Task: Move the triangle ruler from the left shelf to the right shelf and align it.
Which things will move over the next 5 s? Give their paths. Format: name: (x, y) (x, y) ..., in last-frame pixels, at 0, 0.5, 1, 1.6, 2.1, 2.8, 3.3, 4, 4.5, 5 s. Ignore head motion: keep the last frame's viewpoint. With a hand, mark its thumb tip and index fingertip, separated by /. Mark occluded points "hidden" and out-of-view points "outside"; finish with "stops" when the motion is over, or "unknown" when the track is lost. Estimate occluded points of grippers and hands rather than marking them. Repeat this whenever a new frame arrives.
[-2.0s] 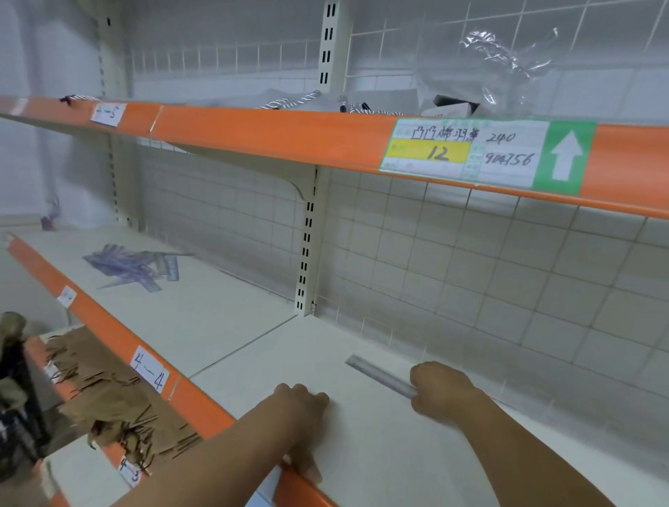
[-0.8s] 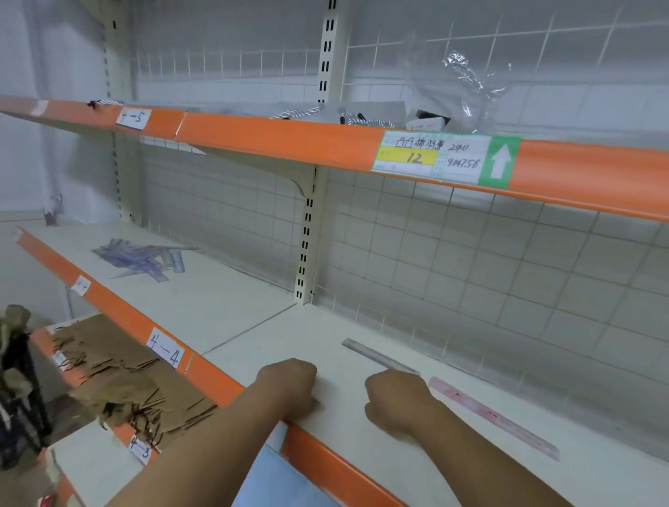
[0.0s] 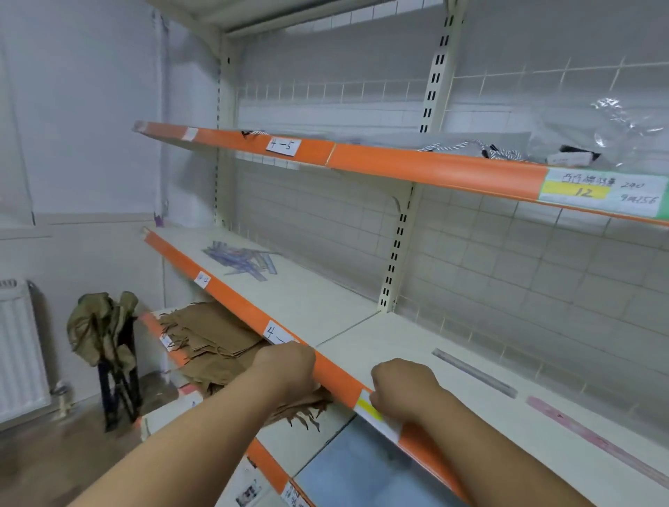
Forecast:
left hand: (315, 373)/(297, 373) (200, 336)/(185, 334) (170, 302)/(153, 299) (175, 267)/(168, 265) (186, 246)/(186, 244) (209, 243)/(218, 247) (229, 255)/(248, 245) (231, 256)/(245, 252) (228, 257)/(239, 252) (220, 239)/(225, 244)
right hand: (378, 387)/(383, 390) (261, 350)/(267, 350) (208, 306)/(216, 306) (210, 273)/(212, 273) (213, 256)/(214, 260) (240, 258)/(251, 257) (230, 259)/(236, 252) (235, 266)/(244, 260) (233, 266)/(252, 257) (233, 264)/(250, 256)

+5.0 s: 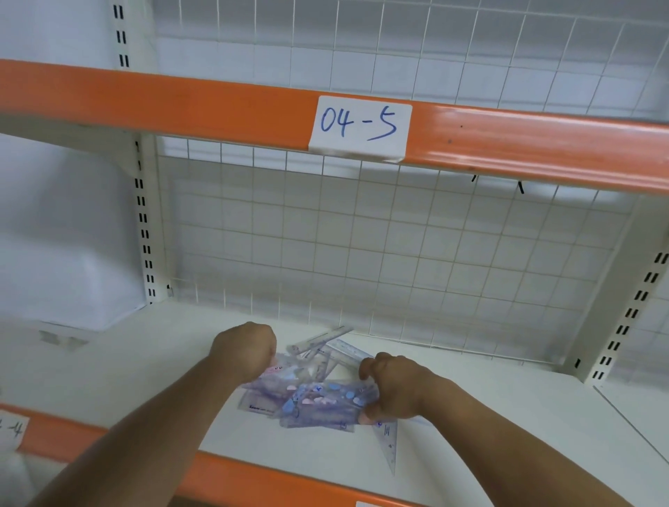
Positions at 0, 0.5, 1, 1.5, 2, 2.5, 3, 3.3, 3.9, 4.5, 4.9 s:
blue-patterned clear triangle ruler: (349, 395) (339, 399) (337, 407) (339, 413) (348, 413) (370, 424) (473, 477) outside outside outside outside
pink-patterned clear triangle ruler: (278, 373) (261, 398) (263, 400) (258, 400) (259, 399) (282, 406) (374, 436) (523, 495) outside outside outside
left hand: (258, 354)/(265, 358) (251, 379)/(256, 377) (241, 418)/(237, 396) (222, 415)/(231, 382) (232, 412)/(243, 373) (269, 415)/(282, 370) (357, 446)/(364, 392) (496, 502)/(491, 435) outside outside outside
right hand: (360, 416)/(359, 372) (346, 425)/(350, 376) (342, 432)/(345, 382) (341, 436)/(351, 395) (355, 436)/(354, 399) (377, 441)/(379, 406) (476, 495)/(468, 432) outside/(618, 482) outside outside outside

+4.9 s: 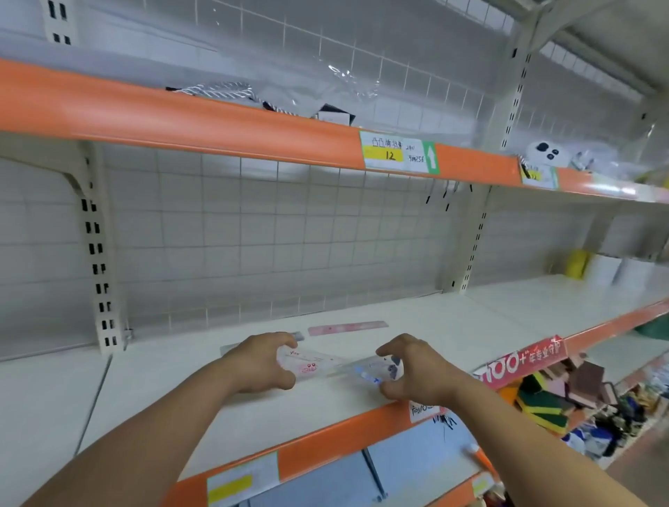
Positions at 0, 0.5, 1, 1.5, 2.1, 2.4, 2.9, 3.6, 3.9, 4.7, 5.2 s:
blue-patterned clear triangle ruler: (376, 369) (409, 352) (438, 359) (434, 364) (438, 348) (439, 363) (444, 364) (441, 349) stops
pink-patterned clear triangle ruler: (307, 364) (346, 358) (379, 378) (378, 385) stops
left hand: (292, 376)/(300, 340) (340, 370)/(333, 341) (379, 391)/(361, 362) (381, 398)/(358, 363) (377, 398)/(355, 369) (375, 397)/(355, 367) (375, 397)/(354, 368) (372, 400)/(351, 368) stops
right hand: (380, 384)/(373, 347) (413, 363)/(399, 333) (442, 368)/(421, 343) (437, 374)/(418, 352) (430, 357)/(434, 349) (436, 345)/(420, 333) (423, 352)/(425, 346) (432, 352)/(435, 342) (442, 358)/(421, 345) (443, 357)/(436, 346) (448, 358)/(431, 336)

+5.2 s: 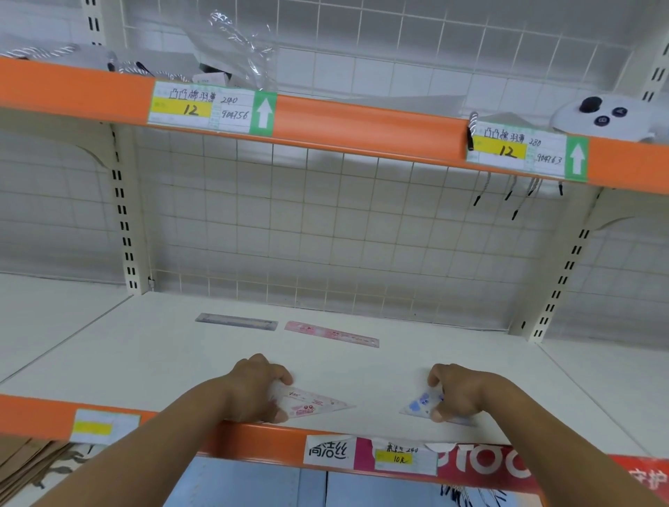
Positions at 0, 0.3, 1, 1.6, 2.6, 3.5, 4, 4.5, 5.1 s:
blue-patterned clear triangle ruler: (426, 405) (424, 400) (424, 390) (404, 353) (415, 348) stops
pink-patterned clear triangle ruler: (305, 404) (306, 403) (307, 403) (309, 400) (306, 400) (300, 395) (302, 391) (406, 372) (429, 375)
left hand: (287, 414)/(295, 373) (287, 413)/(295, 374) (286, 414)/(294, 374) (283, 414)/(293, 373) (287, 414)/(272, 383) (283, 411)/(272, 393) (285, 398)/(274, 388) (332, 399)/(313, 379) (326, 408)/(314, 380)
right hand: (428, 413)/(427, 378) (428, 412)/(422, 372) (435, 399)/(423, 375) (416, 358)/(408, 346) (329, 386)/(337, 380) (317, 402)/(326, 389) (318, 401)/(327, 389) (423, 379)/(430, 374) (445, 382)/(449, 384)

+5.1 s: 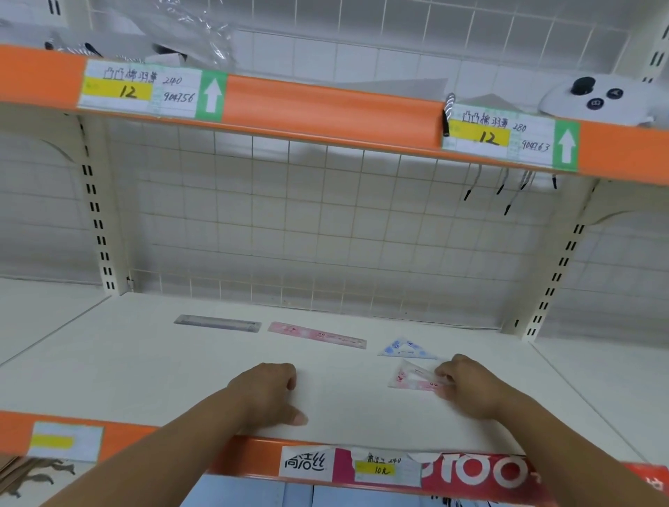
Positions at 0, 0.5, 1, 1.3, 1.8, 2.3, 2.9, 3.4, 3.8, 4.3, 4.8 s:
left hand: (307, 416)/(296, 385) (306, 417)/(295, 386) (306, 410)/(292, 388) (295, 386)/(271, 384) (214, 400)/(190, 409) outside outside outside outside outside outside
right hand: (433, 385)/(438, 386) (432, 388)/(431, 376) (402, 383)/(403, 361) (361, 380)/(387, 388) (257, 398)/(283, 397) (20, 432)/(53, 423) outside outside outside outside outside

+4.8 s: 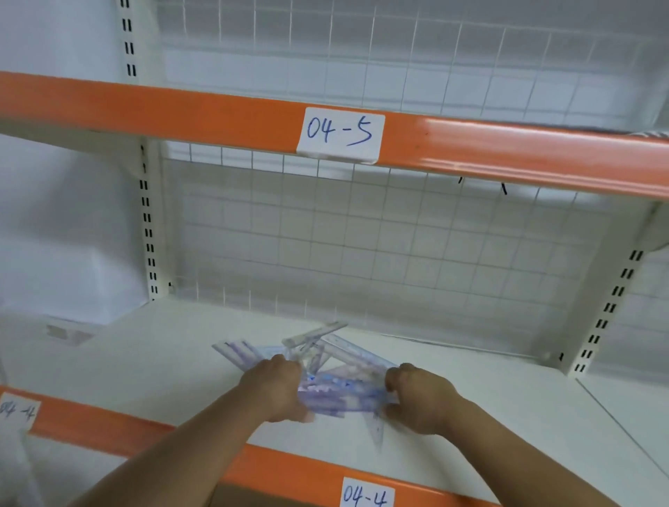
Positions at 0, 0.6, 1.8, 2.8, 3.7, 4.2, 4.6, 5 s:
pale purple clear straight ruler: (341, 399) (339, 392) (349, 384) (569, 460) outside outside outside outside
blue-patterned clear straight ruler: (350, 387) (376, 391) (404, 372) outside outside outside outside outside
left hand: (313, 414)/(296, 380) (307, 391)/(300, 377) (322, 384)/(317, 375) (548, 456)/(536, 429) outside outside outside outside
right hand: (379, 400)/(385, 385) (387, 393)/(394, 389) (439, 395)/(438, 391) outside outside outside outside outside

